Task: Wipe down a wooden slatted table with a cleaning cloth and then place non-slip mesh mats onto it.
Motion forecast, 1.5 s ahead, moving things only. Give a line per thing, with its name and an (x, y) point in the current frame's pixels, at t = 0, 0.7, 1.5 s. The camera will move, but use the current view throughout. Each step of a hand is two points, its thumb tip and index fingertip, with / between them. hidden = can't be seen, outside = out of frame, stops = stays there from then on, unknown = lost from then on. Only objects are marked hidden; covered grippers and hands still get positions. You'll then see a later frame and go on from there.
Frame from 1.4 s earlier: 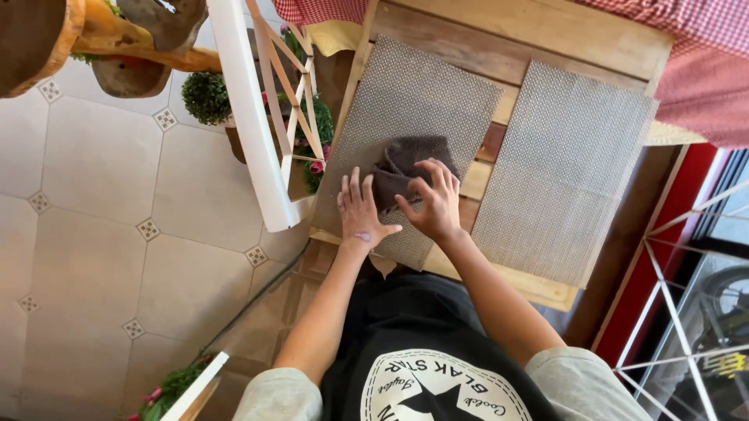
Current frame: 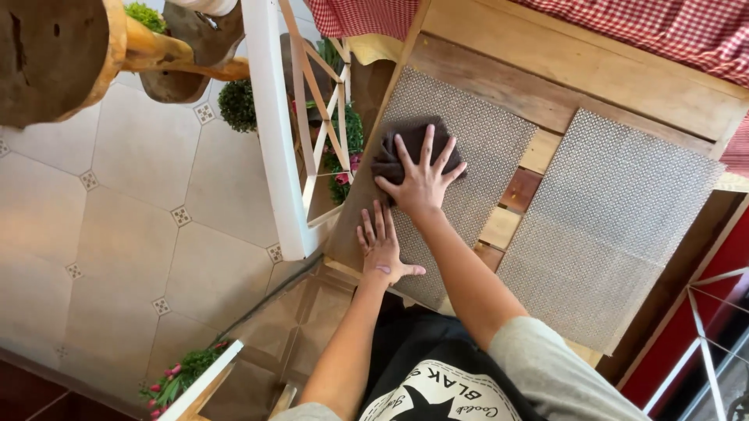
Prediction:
dark brown cleaning cloth: (419, 152) (454, 183) (476, 148)
left hand: (424, 273)/(383, 205) (432, 266)/(385, 199) (441, 257)/(391, 192)
right hand: (378, 183)/(398, 139) (422, 202)/(430, 168) (443, 169)/(460, 134)

